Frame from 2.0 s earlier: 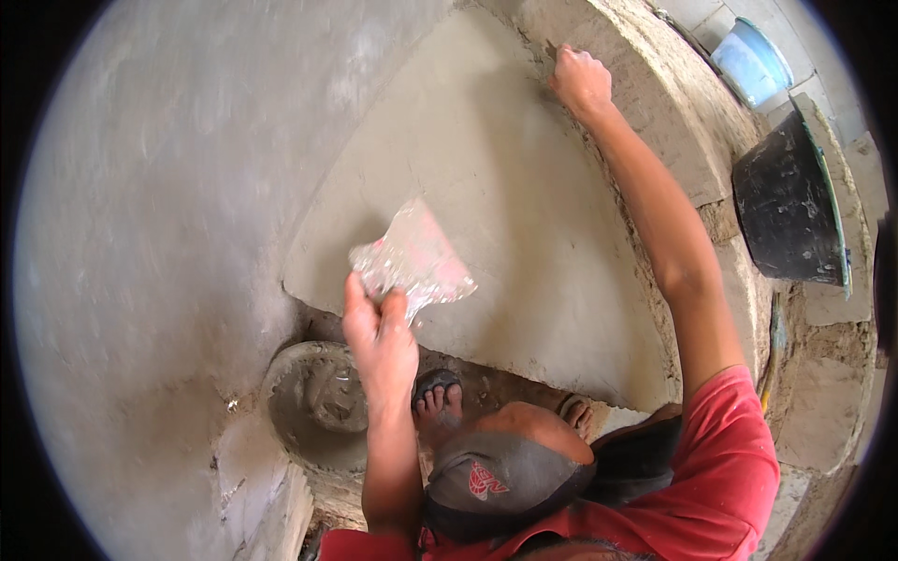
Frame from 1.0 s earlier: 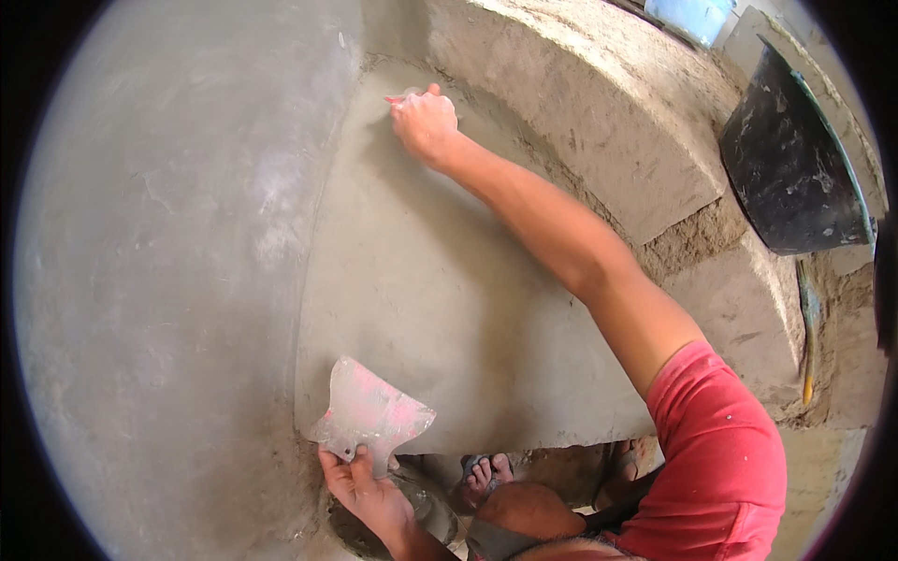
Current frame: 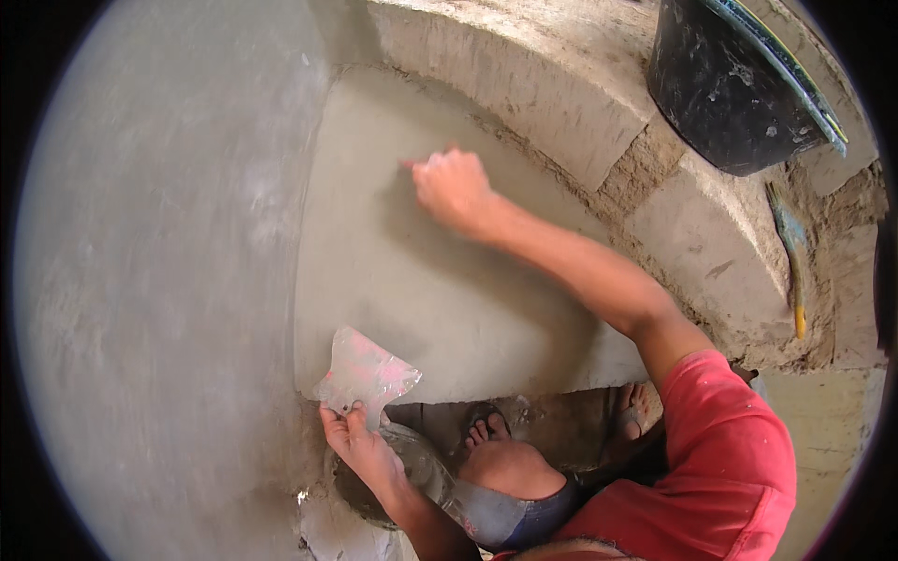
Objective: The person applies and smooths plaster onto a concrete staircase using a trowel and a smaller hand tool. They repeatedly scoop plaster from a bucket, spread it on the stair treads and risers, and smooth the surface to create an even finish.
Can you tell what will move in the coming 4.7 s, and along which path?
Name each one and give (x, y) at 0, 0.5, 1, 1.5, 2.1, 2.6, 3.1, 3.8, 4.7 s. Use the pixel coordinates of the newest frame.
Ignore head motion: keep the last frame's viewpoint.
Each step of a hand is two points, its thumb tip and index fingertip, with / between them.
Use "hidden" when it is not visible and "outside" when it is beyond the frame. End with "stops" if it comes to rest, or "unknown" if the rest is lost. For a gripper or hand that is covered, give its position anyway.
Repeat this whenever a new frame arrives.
pink plastic scraper: (365, 374) (339, 462) (381, 522) (406, 515) (372, 552) (339, 418) (417, 248) (524, 182) (449, 245)
plaster-covered plastic scraper: (421, 164) (428, 185) (379, 453) (421, 461) (365, 473) (347, 379) (537, 160) (541, 172) (553, 157)
left hand: (357, 409)/(340, 387) (343, 496)/(321, 476) (376, 539)/(368, 533) (403, 538)/(398, 523) outside/(366, 557) (329, 435)/(318, 417) (403, 273)/(397, 249) (532, 197)/(531, 191) (447, 266)/(445, 255)
right hand: (426, 174)/(435, 181) (423, 170)/(435, 169) (378, 452)/(385, 441) (394, 467)/(402, 461) (355, 462)/(359, 456) (416, 364)/(353, 376) (554, 171)/(551, 160) (555, 179)/(566, 177) (572, 161)/(583, 156)

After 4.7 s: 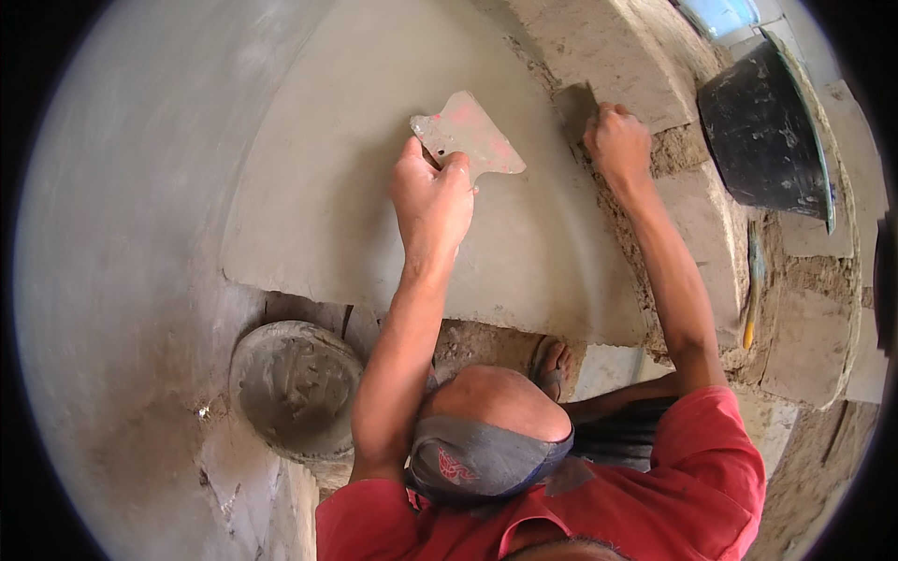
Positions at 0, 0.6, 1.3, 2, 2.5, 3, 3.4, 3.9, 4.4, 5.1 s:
pink plastic scraper: (467, 137) (480, 142) (435, 164) (292, 458) (298, 446) (261, 456) (367, 200) (460, 120) (517, 104) (419, 143)
plaster-covered plastic scraper: (578, 108) (569, 83) (664, 60) (394, 304) (303, 398) (283, 364) (435, 168) (562, 142) (554, 71) (551, 48)
left hand: (458, 157)/(456, 146) (473, 159)/(470, 148) (423, 194)/(413, 164) (291, 482)/(278, 465) (295, 471)/(285, 452) (264, 490)/(241, 459) (336, 218)/(326, 188) (439, 145)/(442, 117) (499, 122)/(499, 111) (406, 168)/(410, 151)
right hand: (596, 119)/(605, 121) (584, 88)/(590, 90) (653, 82)/(664, 94) (301, 379)/(306, 367) (298, 398)/(309, 389) (291, 358)/(294, 356) (491, 212)/(465, 169) (591, 186)/(584, 153) (564, 94)/(568, 83) (556, 57)/(573, 55)

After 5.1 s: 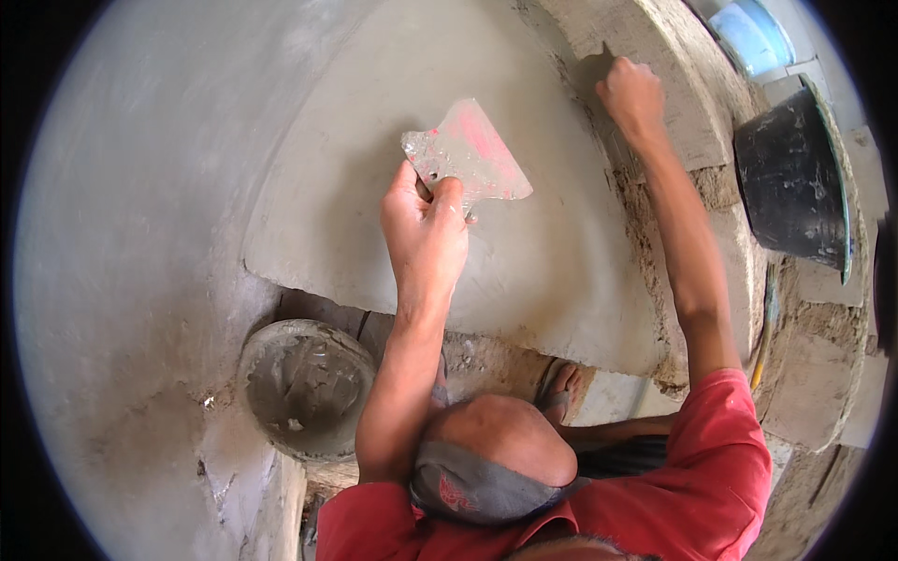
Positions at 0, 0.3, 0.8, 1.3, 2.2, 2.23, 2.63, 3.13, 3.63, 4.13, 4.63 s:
pink plastic scraper: (466, 156) (482, 157) (476, 166) (470, 161) (435, 180) (439, 177) (436, 186) (264, 430) (297, 448) (296, 451) (287, 403)
plaster-covered plastic scraper: (596, 72) (588, 85) (609, 66) (604, 22) (644, 31) (626, 39) (688, 44) (358, 334) (338, 389) (312, 403) (309, 348)
left hand: (450, 180)/(456, 162) (460, 181)/(467, 163) (460, 191)/(464, 163) (456, 185)/(461, 161) (422, 204)/(421, 172) (424, 202)/(424, 169) (414, 215)/(415, 180) (257, 459)/(240, 432) (294, 476)/(282, 451) (292, 480)/(280, 455) (275, 440)/(262, 405)
right hand: (600, 81)/(617, 81) (597, 97)/(616, 93) (598, 91)/(616, 92) (601, 43)/(617, 46) (633, 53)/(635, 57) (624, 64)/(625, 65) (687, 69)/(689, 69) (376, 339)/(375, 317) (306, 382)/(307, 372) (305, 398)/(315, 392) (345, 345)/(319, 333)

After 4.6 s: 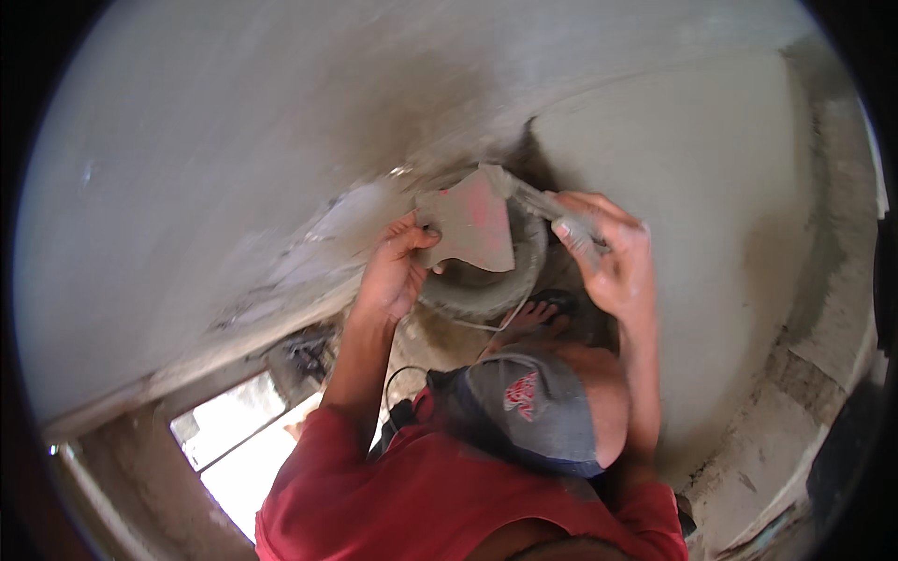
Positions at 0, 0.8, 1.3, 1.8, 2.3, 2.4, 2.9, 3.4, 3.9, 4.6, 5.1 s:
pink plastic scraper: (469, 224) (758, 202) (750, 203) (724, 177) (716, 177) (720, 185) (721, 191) (714, 193) (715, 192) (721, 207) (725, 227)
plaster-covered plastic scraper: (540, 205) (773, 264) (822, 211) (821, 200) (828, 196) (811, 210) (816, 226) (813, 199) (811, 234) (823, 291) (810, 269)
left hand: (430, 236)/(447, 208) (740, 211)/(753, 201) (732, 202)/(745, 192) (703, 187)/(718, 170) (694, 186)/(711, 169) (696, 190)/(713, 174) (697, 197)/(714, 180) (692, 197)/(708, 183) (691, 196)/(709, 181) (694, 209)/(714, 191) (703, 225)/(719, 210)
right hand: (564, 229)/(558, 204) (773, 317)/(788, 286) (824, 228)/(828, 233) (817, 213)/(833, 219) (822, 210)/(836, 219) (812, 217)/(828, 227) (815, 237)/(832, 244) (819, 204)/(831, 205) (818, 243)/(829, 246) (828, 311)/(834, 313) (817, 279)/(823, 285)

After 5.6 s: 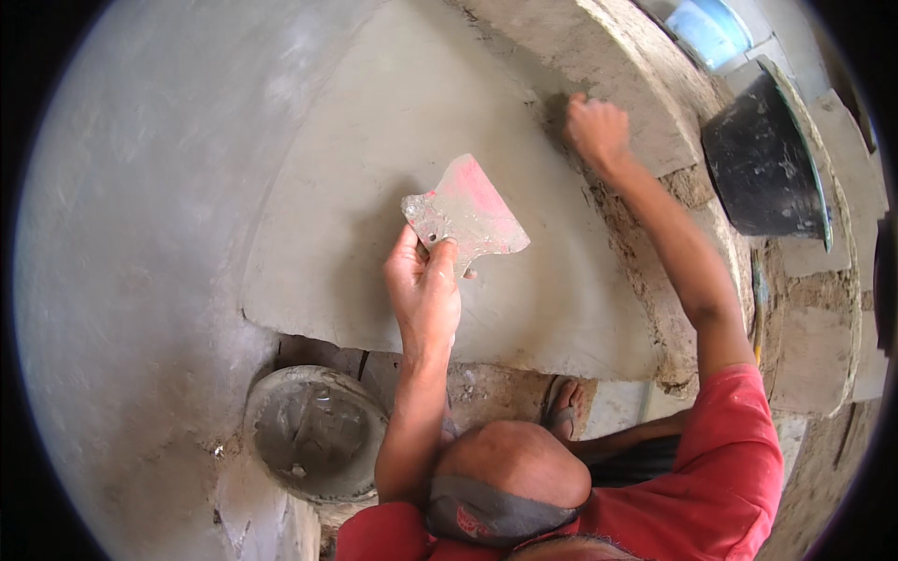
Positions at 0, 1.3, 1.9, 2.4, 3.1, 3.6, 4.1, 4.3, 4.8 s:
pink plastic scraper: (464, 215) (471, 215) (566, 241) (546, 214) (543, 245) (534, 238) (500, 236) (504, 238) (510, 241)
plaster-covered plastic scraper: (560, 114) (542, 106) (601, 214) (625, 270) (604, 189) (597, 185) (616, 187) (603, 206) (578, 250)
left hand: (447, 240)/(448, 206) (462, 240)/(463, 218) (541, 236)/(553, 213) (517, 224)/(531, 203) (524, 253)/(537, 234) (514, 246)/(527, 227) (484, 248)/(494, 227) (478, 248)/(485, 224) (477, 249)/(481, 222)
right hand: (583, 111)/(584, 103) (561, 94)/(565, 89) (624, 202)/(600, 201) (633, 287)/(640, 276) (608, 209)/(620, 202) (609, 207)/(620, 193) (626, 204)/(634, 190) (622, 206)/(617, 202) (596, 235)/(585, 234)

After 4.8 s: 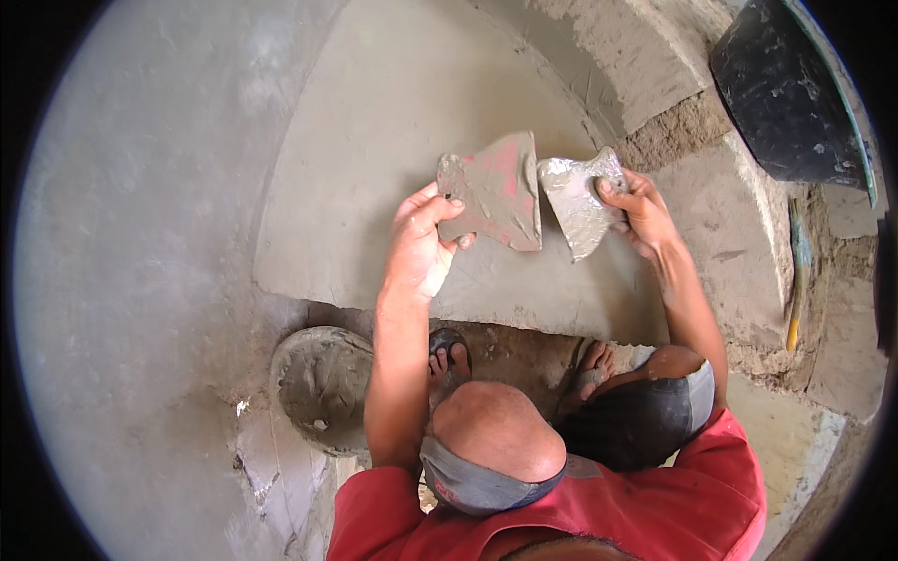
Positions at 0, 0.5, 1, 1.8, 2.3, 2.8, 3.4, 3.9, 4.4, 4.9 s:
pink plastic scraper: (492, 192) (506, 162) (581, 143) (405, 196) (391, 196) (391, 201) (327, 263) (307, 462) (335, 452) (291, 431)
plaster-covered plastic scraper: (581, 198) (576, 188) (593, 168) (575, 131) (566, 137) (548, 117) (504, 147) (423, 304) (376, 400) (298, 352)
left hand: (455, 203)/(461, 177) (472, 178)/(481, 155) (533, 185)/(547, 152) (400, 230)/(394, 204) (382, 235)/(378, 213) (385, 236)/(382, 209) (321, 311)/(311, 287) (313, 484)/(296, 470) (336, 476)/(325, 459) (298, 463)/(285, 444)
right hand: (599, 180)/(589, 180) (610, 218)/(597, 177) (619, 164)/(612, 175) (573, 164)/(582, 143) (566, 176)/(571, 157) (554, 141)/(561, 137) (515, 144)/(526, 144) (323, 393)/(334, 385) (342, 398)/(351, 396) (314, 347)/(317, 345)

